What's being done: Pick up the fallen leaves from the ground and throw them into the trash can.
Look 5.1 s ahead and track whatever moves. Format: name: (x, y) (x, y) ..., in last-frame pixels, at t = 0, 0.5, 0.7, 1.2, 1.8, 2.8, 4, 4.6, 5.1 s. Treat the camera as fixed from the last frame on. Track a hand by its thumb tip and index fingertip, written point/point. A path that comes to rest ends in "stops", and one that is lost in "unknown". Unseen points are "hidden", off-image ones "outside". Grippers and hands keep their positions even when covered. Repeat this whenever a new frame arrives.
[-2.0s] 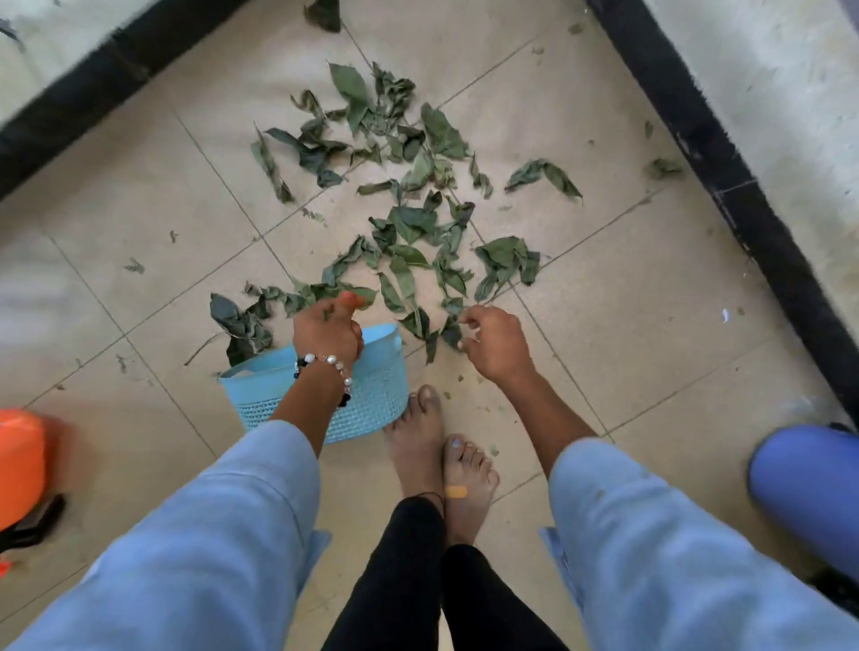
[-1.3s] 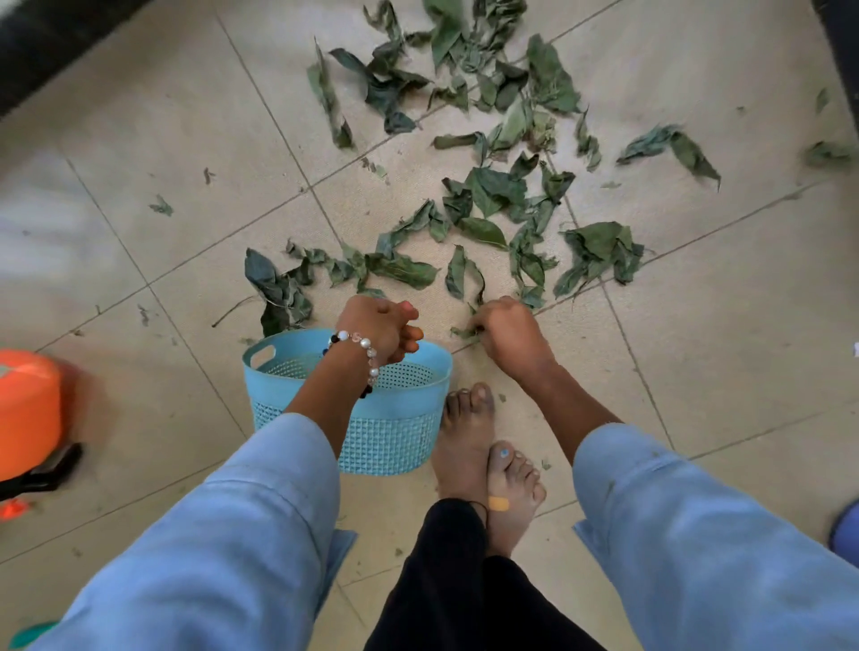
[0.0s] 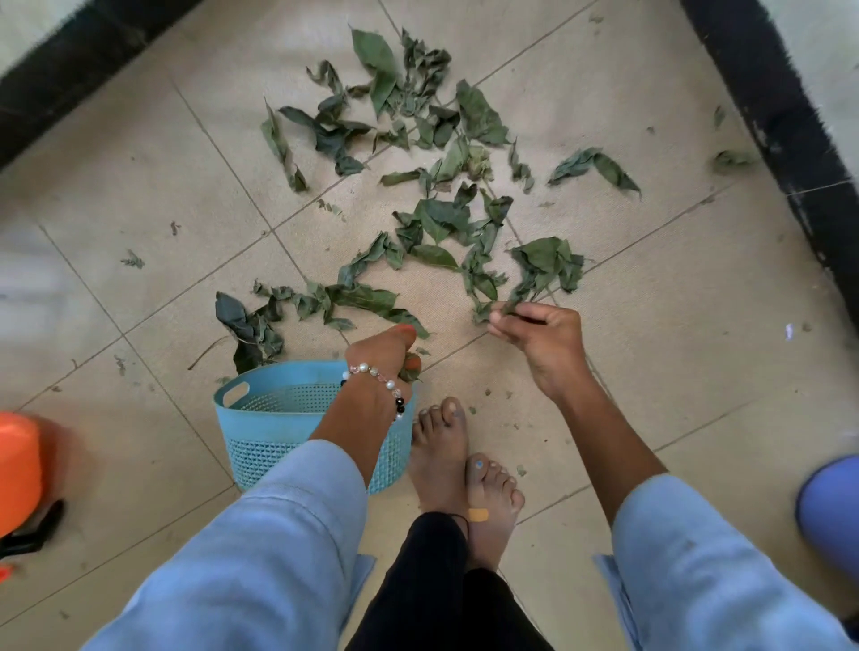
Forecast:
bunch of wilted green leaves: (408, 368) (476, 338) (565, 324) (571, 215) (533, 241) (474, 321) outside outside outside
left hand: (419, 338)/(413, 336) (460, 275)/(461, 327) (557, 236)/(551, 283) (538, 153)/(574, 186) (499, 206)/(534, 227) (449, 265)/(468, 298) outside outside outside
right hand: (492, 322)/(493, 311) (475, 394)/(452, 353) (593, 321)/(547, 303) (779, 133)/(770, 110) (611, 156)/(607, 122) (557, 242)/(545, 220) unknown

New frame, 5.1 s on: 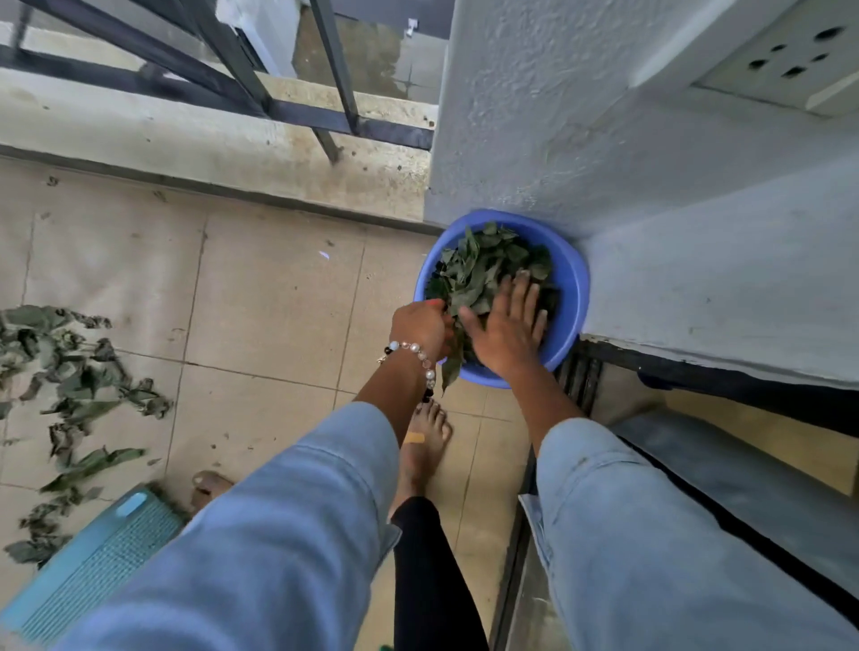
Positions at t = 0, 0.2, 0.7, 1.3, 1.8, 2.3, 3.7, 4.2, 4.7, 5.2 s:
bunch of wilted green leaves: (89, 384) (89, 384) (89, 384) (89, 384) (89, 384) (84, 438) (99, 447) (101, 460) (17, 419) (25, 418)
left hand: (439, 309)/(449, 307) (413, 324)/(432, 321) (154, 397)/(177, 393) outside (56, 469)/(58, 466) (35, 447)/(69, 432) (37, 448)/(66, 455) (69, 446)/(64, 457) outside/(20, 400) outside
right hand: (464, 307)/(510, 282) (453, 309)/(512, 271) (264, 394)/(284, 359) (4, 481)/(10, 456) (140, 403)/(109, 403) (41, 465)/(45, 464) (126, 394)/(109, 375) (98, 380)/(92, 375) outside (76, 317)/(68, 317)

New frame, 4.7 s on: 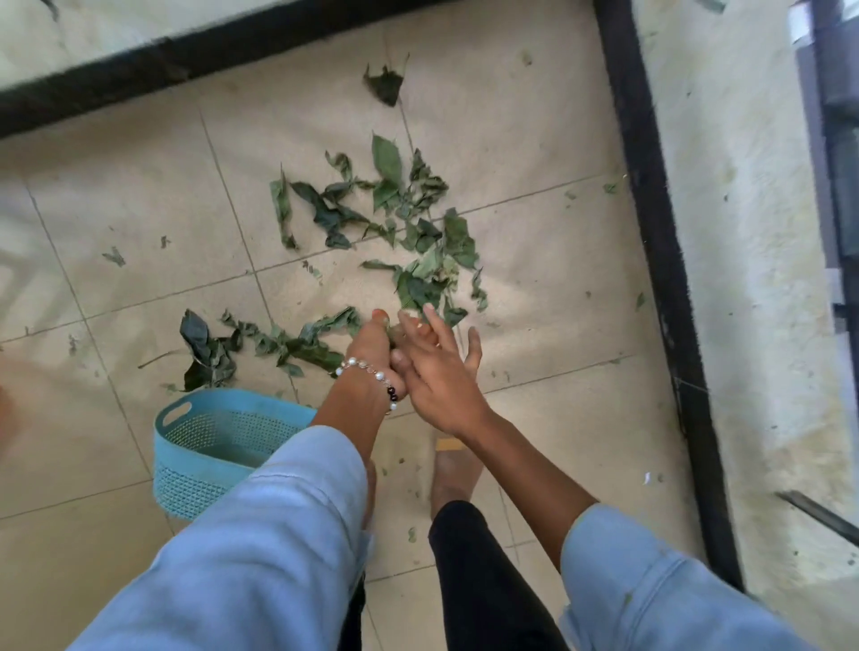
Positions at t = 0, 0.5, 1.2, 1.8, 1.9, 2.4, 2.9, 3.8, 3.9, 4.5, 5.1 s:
bunch of wilted green leaves: (397, 341) (380, 319) (369, 298) (410, 288) (404, 282) (385, 329) (370, 329) (394, 322) (402, 312) outside outside
left hand: (389, 311)/(416, 330) (362, 260)/(368, 292) (358, 241)/(363, 267) (384, 269)/(403, 270) (376, 263)/(408, 269) (376, 274)/(379, 306) (364, 276)/(365, 313) (390, 282)/(395, 307) (396, 274)/(402, 295) outside outside
right hand: (394, 347)/(385, 332) (498, 297)/(483, 273) (449, 262)/(446, 263) (402, 277)/(393, 268) (391, 287)/(387, 280) (423, 255)/(428, 259) (440, 287)/(433, 280) (457, 300)/(458, 292) (470, 298)/(469, 289) outside outside

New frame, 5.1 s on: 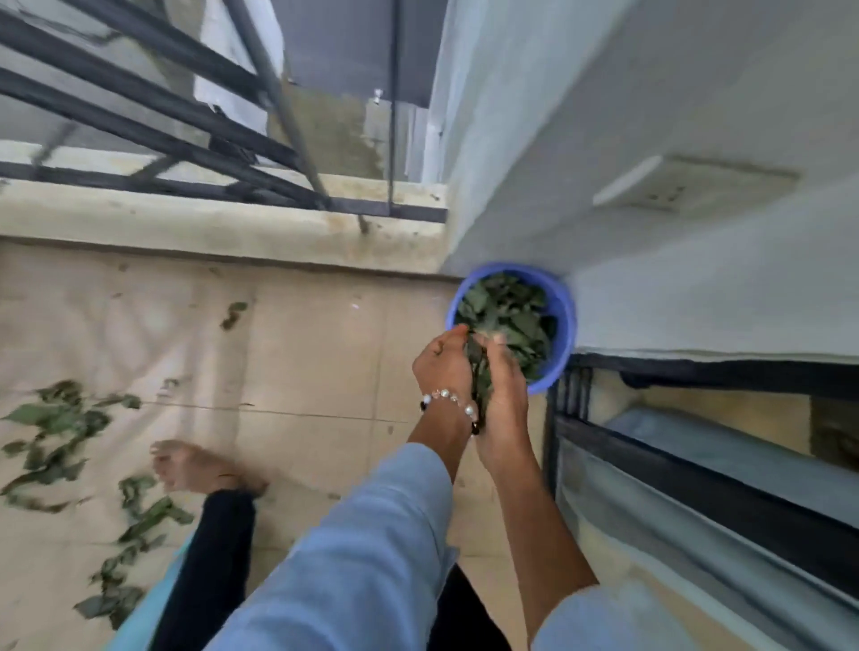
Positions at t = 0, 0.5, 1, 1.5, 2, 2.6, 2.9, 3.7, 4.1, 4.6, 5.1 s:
bunch of wilted green leaves: (478, 365) (524, 329) (507, 331) hidden hidden hidden hidden hidden hidden hidden hidden
bunch of wilted green leaves: (51, 432) (51, 432) (51, 432) (51, 432) (51, 432) (51, 432) (51, 432) (51, 432) (51, 432) (35, 469) (63, 452)
left hand: (468, 336)/(473, 332) (502, 281)/(532, 300) (470, 330)/(482, 319) (348, 379)/(365, 364) outside/(2, 511) (83, 437)/(91, 437) (110, 426)/(120, 423) (74, 466)/(76, 457) (63, 498)/(66, 487) outside outside/(25, 466)
right hand: (485, 343)/(472, 340) (538, 315)/(543, 310) (497, 337)/(543, 300) (400, 393)/(420, 355) (122, 421)/(132, 405) (210, 335)/(221, 301) (242, 355)/(236, 355) (110, 399)/(104, 398) (94, 430)/(78, 438) outside outside

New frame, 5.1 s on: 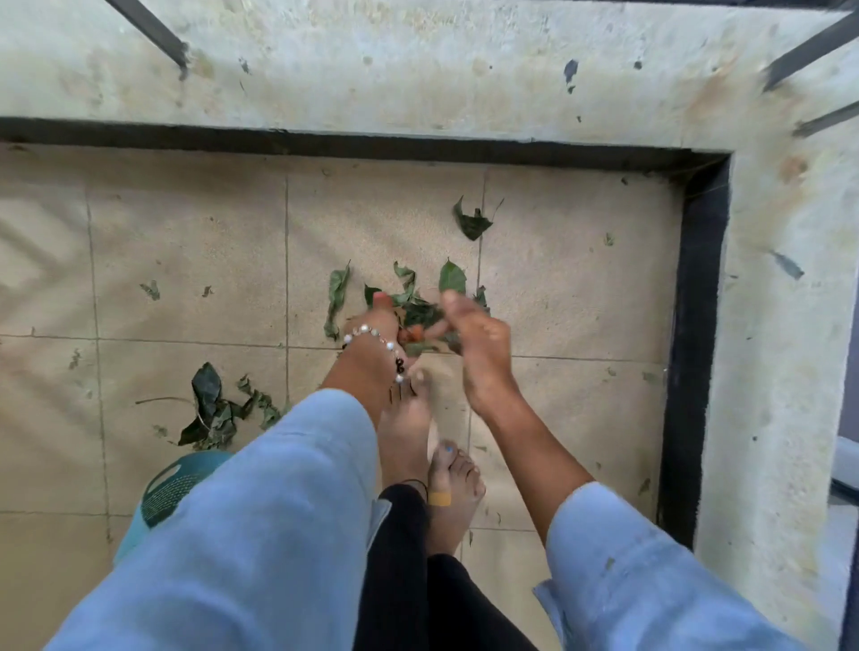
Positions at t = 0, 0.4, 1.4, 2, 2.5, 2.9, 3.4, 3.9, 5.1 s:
bunch of wilted green leaves: (408, 341) (366, 345) (356, 316) (371, 323) (375, 340) (328, 338) (322, 373) (313, 399) (335, 415)
left hand: (375, 284)/(391, 313) (337, 296)/(358, 309) (320, 278)/(346, 300) (348, 275)/(378, 298) (354, 296)/(371, 308) (315, 306)/(330, 331) (279, 340)/(306, 366) (278, 366)/(299, 386) (359, 378)/(364, 387)
right hand: (445, 299)/(435, 321) (457, 331)/(469, 292) (474, 227)/(466, 213) (360, 338)/(341, 313) (361, 329)/(343, 310) (447, 237)/(463, 208) (395, 326)/(374, 301) (337, 319)/(329, 307) (328, 316)/(334, 314)

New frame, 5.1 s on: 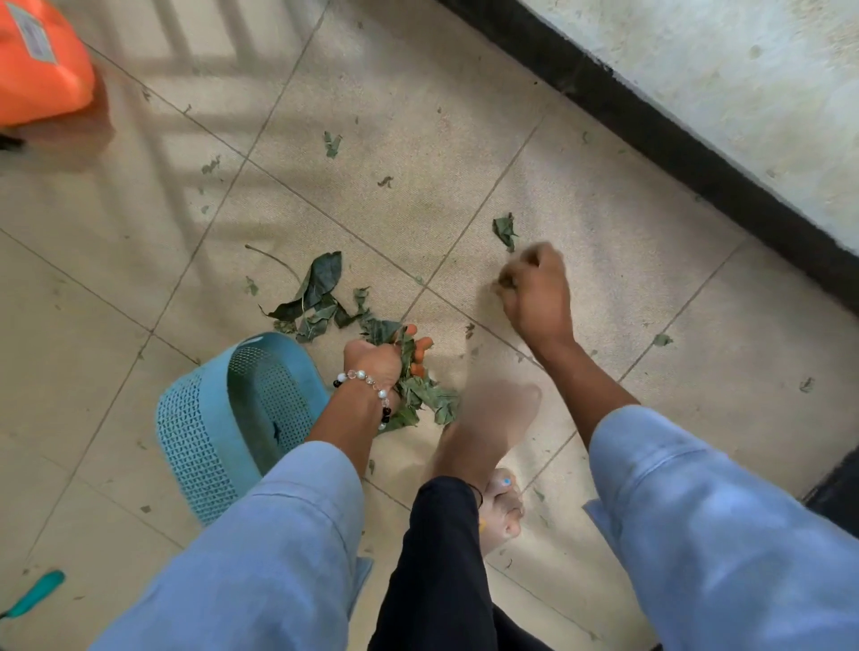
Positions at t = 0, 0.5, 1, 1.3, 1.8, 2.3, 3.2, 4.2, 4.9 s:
bunch of wilted green leaves: (407, 369) (438, 356) (483, 360) (425, 374) (415, 405) (371, 382) (402, 410) (398, 433) (468, 483)
left hand: (464, 354)/(463, 366) (450, 296)/(448, 313) (487, 287)/(496, 324) (411, 318)/(421, 344) (392, 330)/(407, 366) (308, 315)/(382, 318) (368, 404)/(384, 414) (357, 429)/(381, 430) (418, 481)/(445, 487)
right hand: (497, 285)/(501, 285) (475, 309)/(465, 312) (662, 340)/(670, 330) unknown

